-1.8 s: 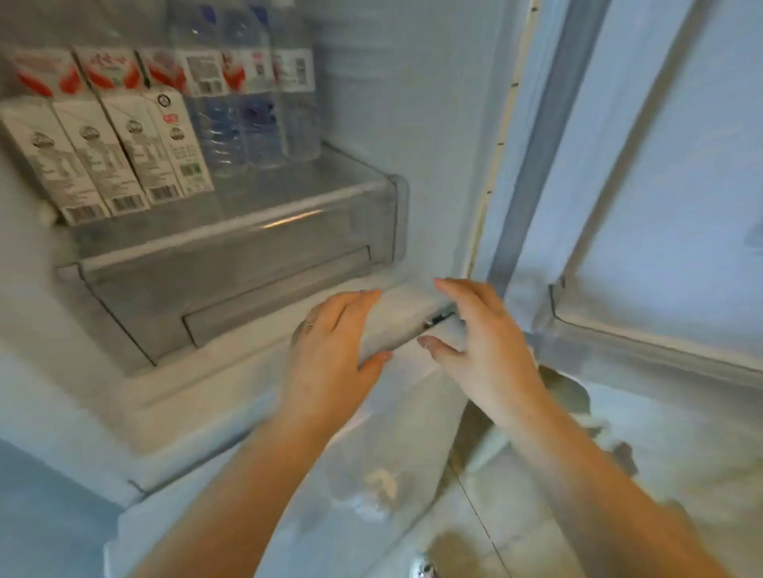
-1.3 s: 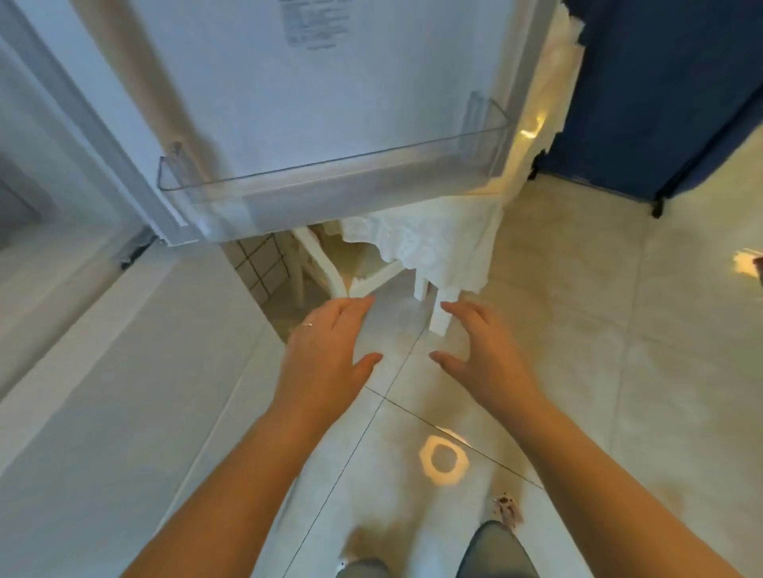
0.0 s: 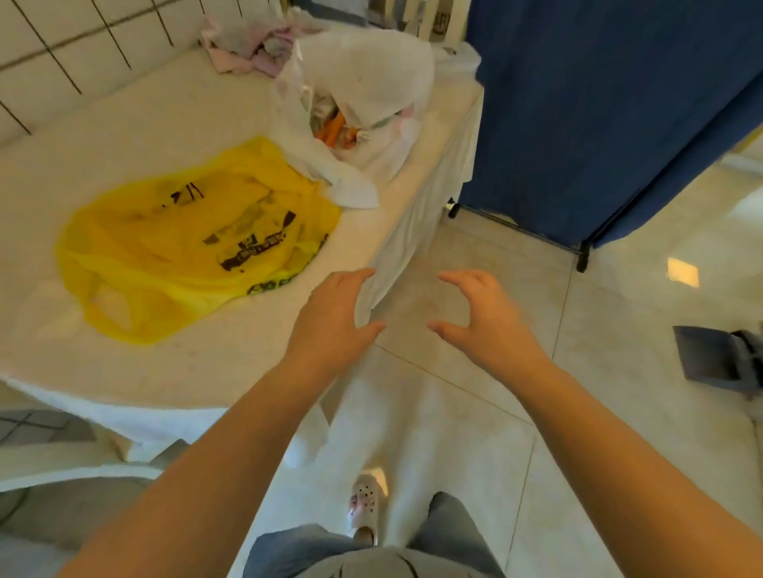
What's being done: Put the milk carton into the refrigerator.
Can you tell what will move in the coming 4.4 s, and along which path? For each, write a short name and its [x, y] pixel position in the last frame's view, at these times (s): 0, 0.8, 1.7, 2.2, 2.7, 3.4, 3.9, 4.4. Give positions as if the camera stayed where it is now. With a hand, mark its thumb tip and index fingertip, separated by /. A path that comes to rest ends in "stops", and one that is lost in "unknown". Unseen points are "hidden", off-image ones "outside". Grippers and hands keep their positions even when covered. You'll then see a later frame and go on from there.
white and green milk carton: hidden [328, 72] [308, 68] [303, 84] [303, 79] [304, 80] [304, 51] [298, 59]
white and green milk carton: hidden hidden [302, 94] [302, 94] [303, 96] [302, 101] [305, 67] [300, 37]
left hand: [385, 321]/[370, 264] [354, 135]/[322, 112] [317, 89]/[296, 72] [317, 103]/[285, 92] [314, 101]/[284, 88] [317, 98]/[286, 99] [315, 77]/[287, 74] [300, 95]/[264, 86]
right hand: [426, 318]/[437, 265] [386, 122]/[373, 97] [314, 84]/[293, 77] [310, 95]/[292, 88] [299, 83]/[292, 90] [319, 106]/[285, 99] [314, 78]/[289, 62] [305, 56]/[275, 18]

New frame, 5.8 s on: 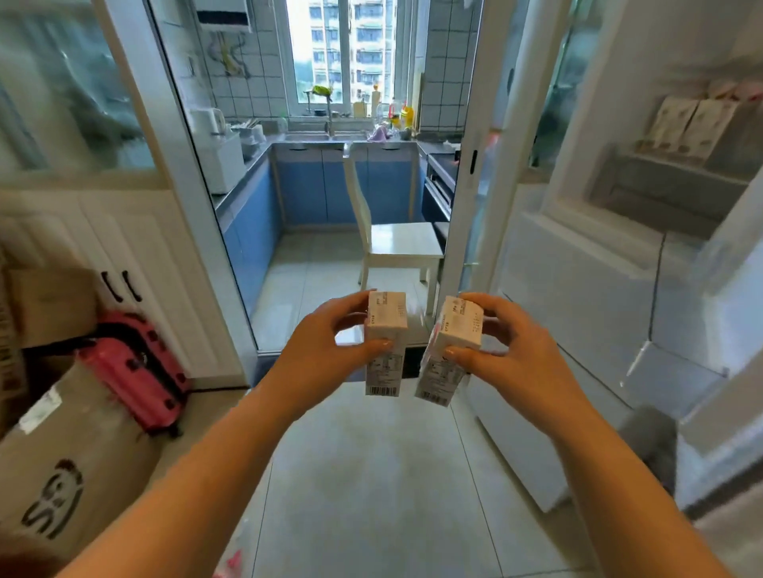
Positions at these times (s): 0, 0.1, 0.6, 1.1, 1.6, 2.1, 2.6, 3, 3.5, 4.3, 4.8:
white and green milk carton: [385, 342] [385, 301] [446, 203] [556, 158] [651, 110] [747, 106] [735, 124] stops
white and green milk carton: [449, 349] [441, 305] [472, 212] [570, 157] [669, 114] outside [755, 130] stops
left hand: [388, 335]/[381, 284] [388, 294]/[380, 249] [449, 199]/[450, 170] [559, 151]/[571, 126] [657, 103]/[672, 72] [754, 102]/outside [748, 114]/outside [744, 122]/[757, 100] [712, 126]/[723, 106] [562, 190]/[578, 173] [510, 256]/[535, 248]
right hand: [445, 344]/[458, 293] [437, 300]/[451, 254] [468, 209]/[483, 183] [563, 143]/[602, 123] [667, 103]/[702, 77] outside [756, 119]/outside [754, 119]/outside [740, 131]/outside [608, 194]/[627, 179] [520, 291]/[547, 281]

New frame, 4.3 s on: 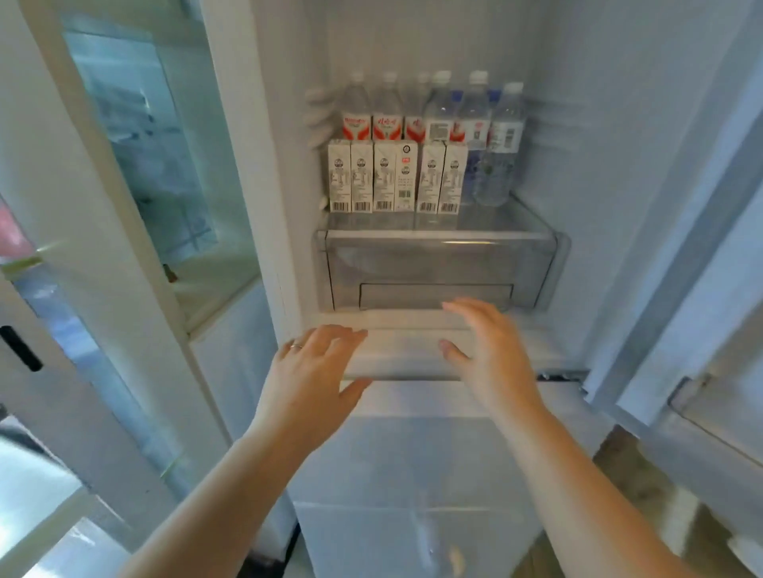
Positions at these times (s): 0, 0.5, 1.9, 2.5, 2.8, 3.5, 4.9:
left hand: [367, 380]/[362, 331] outside unknown
right hand: [439, 346]/[443, 308] outside unknown

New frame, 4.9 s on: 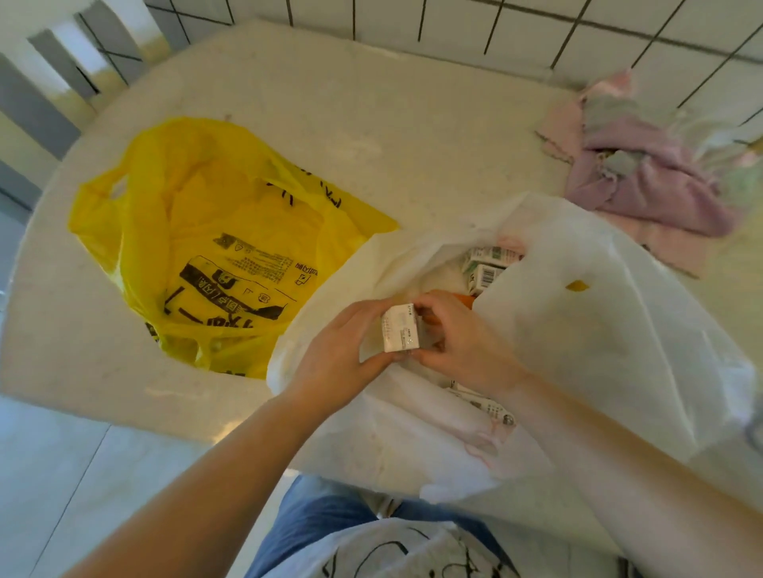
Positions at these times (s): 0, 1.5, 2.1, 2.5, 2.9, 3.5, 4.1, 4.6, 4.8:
white and green milk carton: [401, 328] [405, 325] [405, 325] [405, 325] [405, 325] [405, 325] [375, 290] outside outside
white and green milk carton: [483, 405] [533, 427] [524, 427] [521, 420] [475, 407] [467, 398] [472, 312] outside outside
left hand: [412, 350]/[396, 295] [510, 452]/[520, 408] [514, 450]/[515, 404] [499, 441]/[512, 397] [458, 418]/[461, 384] [386, 345]/[379, 325] [386, 301]/[364, 255] outside unknown
right hand: [402, 350]/[404, 306] [558, 436]/[558, 437] [535, 440]/[550, 429] [519, 437]/[530, 396] [460, 435]/[446, 364] [457, 422]/[444, 358] [459, 317]/[467, 260] outside unknown

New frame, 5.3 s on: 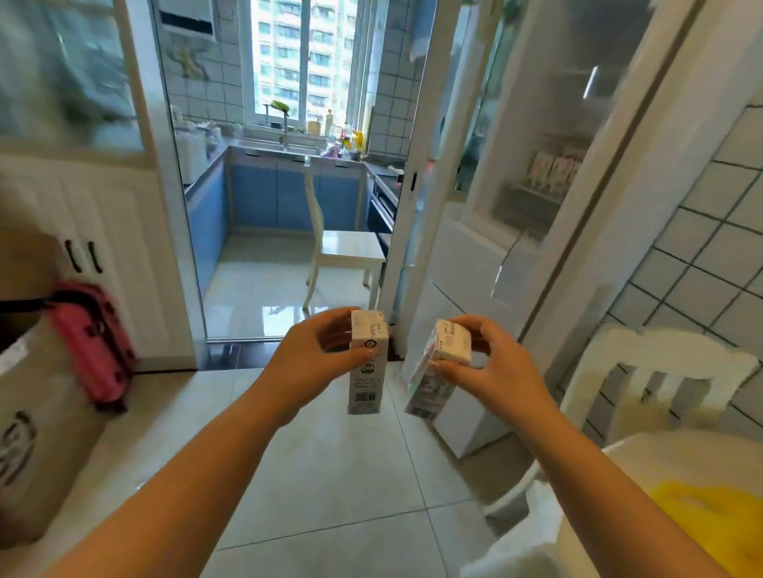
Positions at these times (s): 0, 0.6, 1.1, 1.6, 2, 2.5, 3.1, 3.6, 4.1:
white and green milk carton: [367, 361] [366, 195] [412, 157] [486, 155] [547, 158] [574, 173] [577, 174] [584, 173] [581, 167]
white and green milk carton: [438, 368] [394, 199] [428, 156] [499, 151] [557, 158] [576, 167] [581, 170] [588, 170] [586, 165]
left hand: [373, 345]/[367, 308] [372, 192]/[372, 173] [420, 162]/[425, 146] [497, 159]/[501, 146] [558, 162]/[570, 147] [586, 176]/[597, 166] [576, 197]/[595, 169] [581, 198]/[601, 172] [577, 193]/[596, 168]
right hand: [431, 363]/[446, 320] [391, 197]/[407, 175] [434, 163]/[449, 150] [511, 157]/[527, 145] [570, 165]/[587, 153] [588, 177]/[607, 168] [586, 195]/[603, 180] [595, 192]/[607, 177] [592, 193]/[599, 172]

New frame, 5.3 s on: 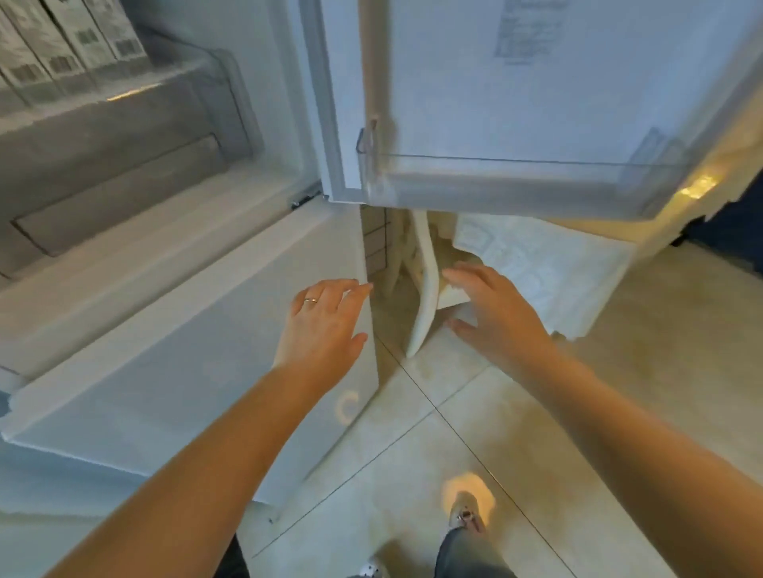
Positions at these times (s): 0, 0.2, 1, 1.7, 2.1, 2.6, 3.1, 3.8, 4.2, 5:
white plastic bag: hidden [697, 120] [697, 120] [697, 120] [697, 120] [697, 120] [711, 101] [706, 102] [719, 94] [713, 99]
left hand: [359, 338]/[361, 286] [460, 359]/[470, 311] [749, 326]/[755, 288] [747, 165]/[744, 139] [755, 122]/[746, 100] [712, 113]/[701, 90] [740, 84]/[722, 73] [759, 77]/[738, 68] outside/[762, 79] outside
right hand: [448, 318]/[442, 268] [569, 357]/[573, 308] outside outside outside [738, 109]/[721, 95] [739, 78]/[731, 78] [744, 60]/[730, 62] outside/[748, 75] [754, 73]/[733, 61]

